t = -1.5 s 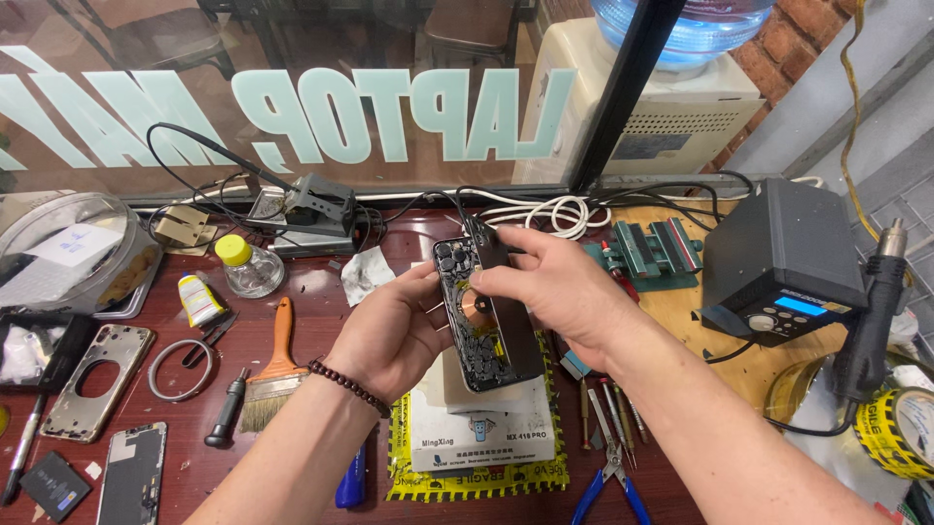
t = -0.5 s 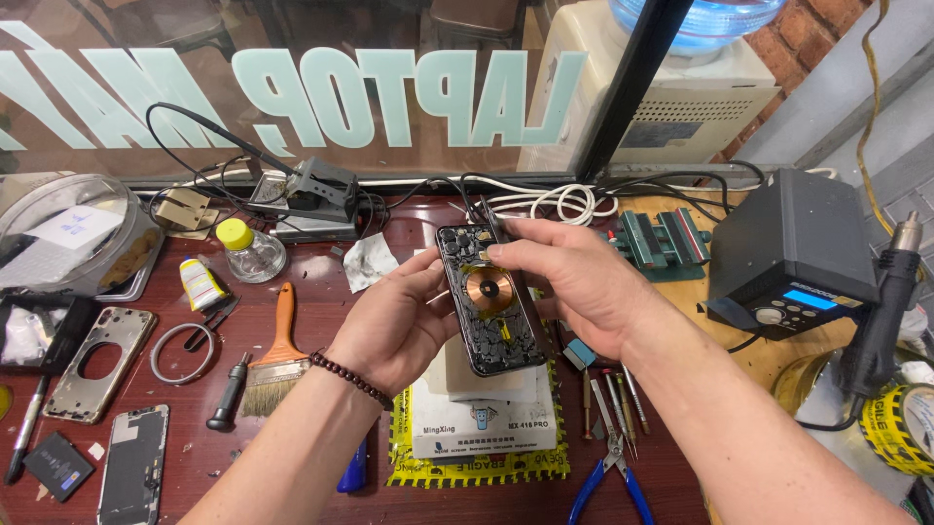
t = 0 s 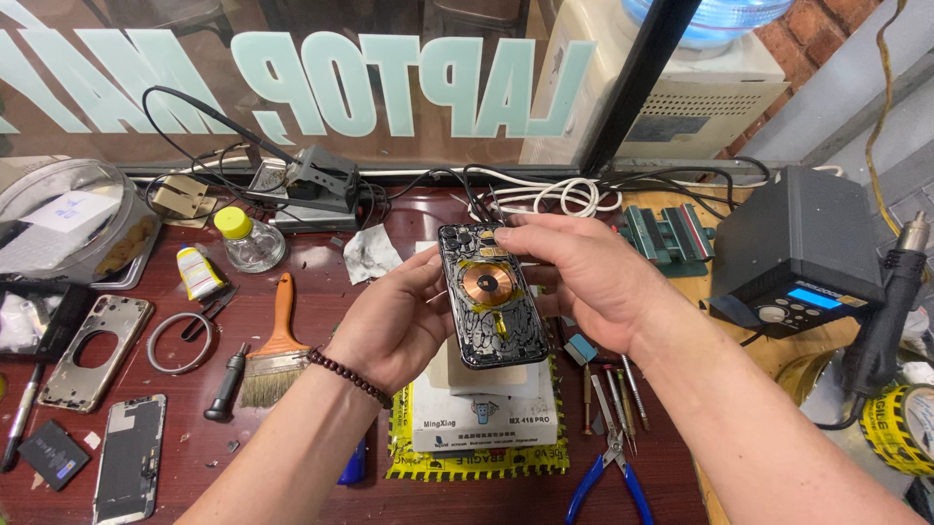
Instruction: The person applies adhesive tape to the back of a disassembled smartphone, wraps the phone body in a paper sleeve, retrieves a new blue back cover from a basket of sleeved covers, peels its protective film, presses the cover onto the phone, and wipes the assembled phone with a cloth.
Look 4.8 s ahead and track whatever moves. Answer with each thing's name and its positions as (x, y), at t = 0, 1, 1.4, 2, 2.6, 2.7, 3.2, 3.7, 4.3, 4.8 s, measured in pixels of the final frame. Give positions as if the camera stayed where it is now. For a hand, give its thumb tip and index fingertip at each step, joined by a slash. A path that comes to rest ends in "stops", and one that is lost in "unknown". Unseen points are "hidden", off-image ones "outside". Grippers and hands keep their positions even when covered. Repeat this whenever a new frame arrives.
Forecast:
phone body with exposed copper coil: (490, 295) (484, 312) (504, 331) stops
dark blue-grey phone back cover: (518, 277) (519, 284) (555, 290) (417, 240) (340, 319) (343, 321) (338, 322) (328, 324) stops
thin metal craft knife: (635, 391) (635, 391) (635, 391) (635, 391) (635, 391) (635, 391) (629, 378) (495, 324) (454, 328) (459, 329)
left hand: (436, 254)/(465, 239) (439, 290)/(451, 284) (435, 291)/(437, 281) (418, 226)/(423, 223) (342, 316)/(324, 302) (336, 314)/(324, 302) (405, 293)/(406, 290) (494, 312)/(479, 271) (510, 309)/(506, 263) (510, 309)/(507, 264)
right hand: (506, 235)/(493, 237) (521, 256)/(509, 254) (566, 238)/(523, 252) (453, 160)/(393, 189) (672, 350)/(668, 341) (670, 384)/(674, 375) (645, 366)/(655, 363) (537, 315)/(532, 285) (532, 313)/(521, 297) (529, 311)/(519, 294)

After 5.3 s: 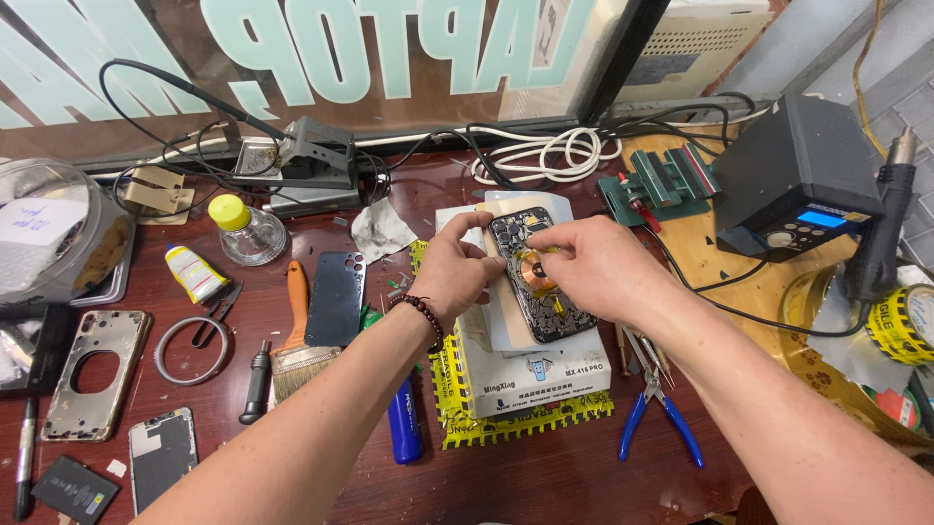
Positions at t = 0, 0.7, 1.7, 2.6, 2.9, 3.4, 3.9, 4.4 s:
thin metal craft knife: (560, 257) (591, 253) (550, 272) (553, 278) (551, 282) (546, 282) (546, 285) (559, 269)
left hand: (503, 264)/(493, 220) (483, 274)/(479, 232) (481, 269)/(476, 237) (483, 267)/(475, 239) (484, 266)/(475, 239) (484, 267)/(475, 239) (483, 267)/(475, 238) (482, 266)/(456, 241)
right hand: (548, 262)/(532, 244) (556, 268)/(541, 244) (520, 295)/(512, 280) (524, 297)/(516, 281) (526, 297)/(519, 280) (520, 297)/(515, 284) (516, 297)/(510, 284) (532, 275)/(523, 255)

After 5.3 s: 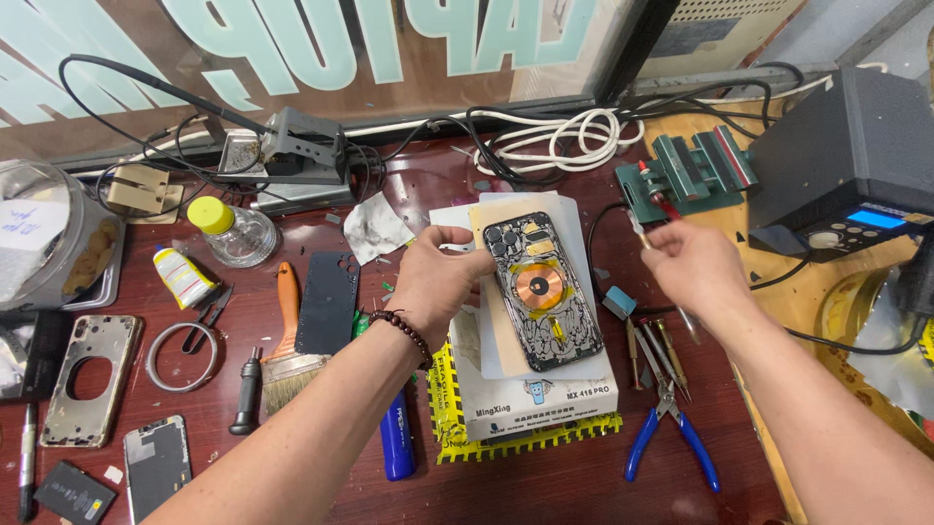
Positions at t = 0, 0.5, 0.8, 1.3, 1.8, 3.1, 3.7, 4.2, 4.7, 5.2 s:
dark blue-grey phone back cover: (327, 302) (327, 302) (327, 302) (335, 302) (339, 286) (527, 232) (548, 271) (551, 277) stops
thin metal craft knife: (664, 274) (662, 324) (670, 323) (690, 347) stops
left hand: (494, 262)/(471, 240) (488, 260)/(463, 239) (487, 258)/(462, 237) (370, 284)/(365, 281) (373, 310)/(308, 267) (521, 269)/(486, 198) (483, 203)/(485, 199) (504, 220)/(507, 212) stops
right hand: (645, 253)/(651, 243) (648, 302)/(656, 291) (659, 290)/(666, 278) (661, 224)/(663, 206) (621, 199)/(615, 178) (518, 234)/(524, 225) (520, 289)/(563, 239) (522, 297)/(565, 249) (518, 305)/(561, 249) (517, 299)/(548, 242)

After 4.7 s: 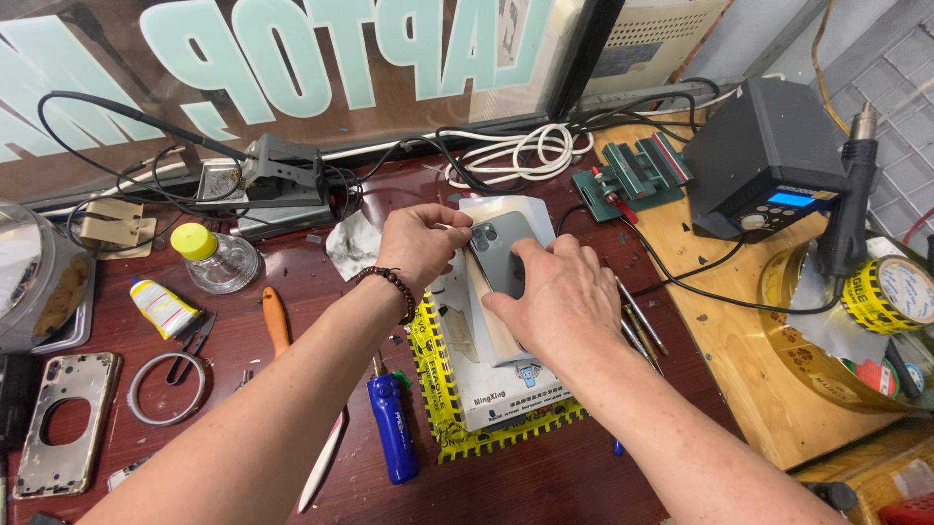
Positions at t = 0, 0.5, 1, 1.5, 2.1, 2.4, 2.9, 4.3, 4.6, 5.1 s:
left hand: (470, 232)/(471, 226) (468, 237)/(471, 229) (469, 239)/(471, 230) (474, 240)/(470, 231) (476, 251)/(470, 237) (472, 252)/(469, 238) (467, 252)/(466, 237) (447, 249)/(436, 265) (397, 252)/(404, 263) (471, 305)/(464, 321)
right hand: (490, 307)/(524, 253) (489, 301)/(512, 247) (490, 307)/(509, 247) (489, 260)/(506, 213) (497, 253)/(509, 219) (497, 250)/(509, 206) (495, 264)/(518, 210) (501, 221)/(497, 194) (391, 247)/(385, 231) (458, 293)/(451, 291)

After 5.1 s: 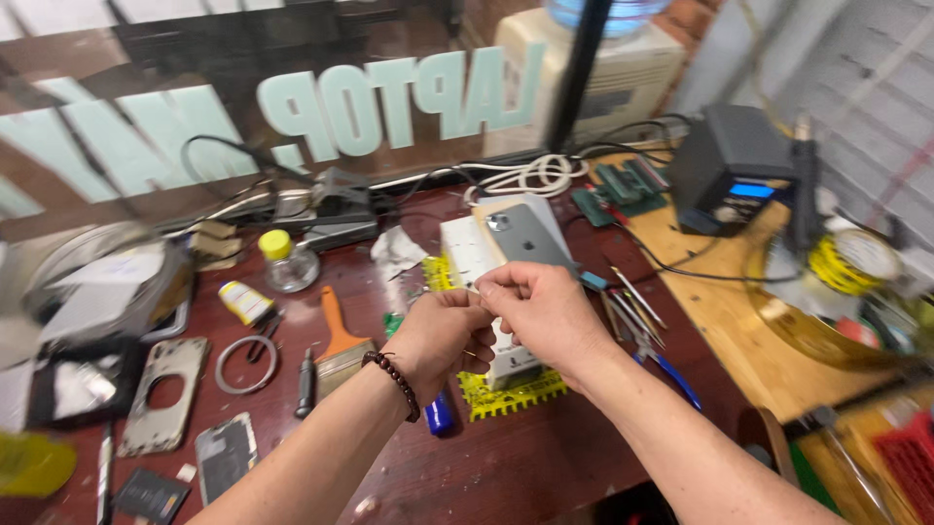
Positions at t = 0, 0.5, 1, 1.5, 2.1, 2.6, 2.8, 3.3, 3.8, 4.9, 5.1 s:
left hand: (493, 306)/(489, 320) outside unknown
right hand: (482, 292)/(477, 294) outside/(734, 499) unknown

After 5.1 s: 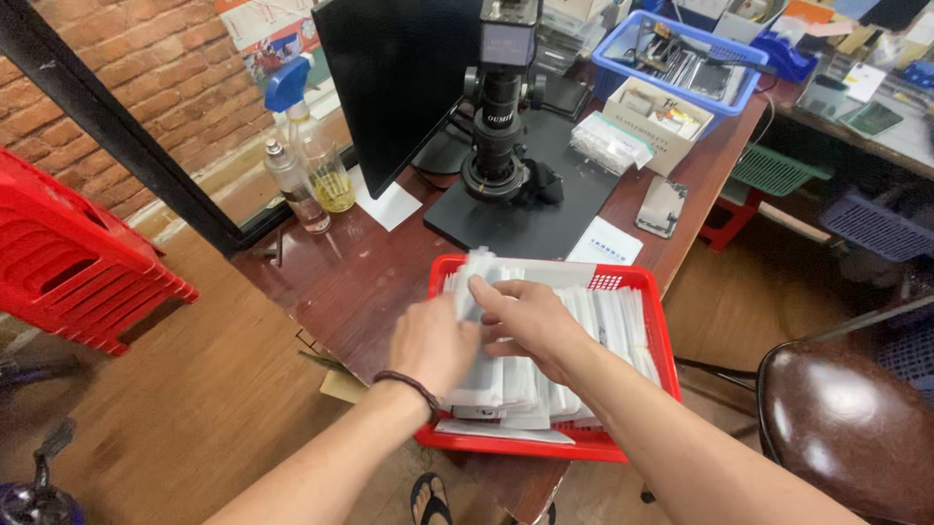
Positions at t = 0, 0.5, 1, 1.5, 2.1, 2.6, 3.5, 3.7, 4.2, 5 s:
bundle of sleeved covers marked 12 pro: (476, 328) (545, 314) (582, 292) (588, 291) (588, 294) (592, 299) (602, 277) (608, 268) (594, 291) (602, 303)
left hand: (476, 333)/(468, 331) (515, 252)/(534, 263) (553, 269)/(555, 251) (541, 242)/(549, 235) (530, 230)/(539, 227) (547, 243)/(559, 234) (583, 255)/(574, 235) (571, 242)/(574, 229) (562, 245)/(571, 251) (567, 271)/(573, 277)
right hand: (484, 291)/(490, 310) (552, 262)/(552, 255) (598, 240)/(581, 254) (601, 246)/(592, 257) (621, 256)/(614, 258) (612, 252)/(603, 256) (617, 234)/(605, 243) (630, 226)/(615, 234) (617, 229)/(609, 230) (617, 251)/(611, 239)

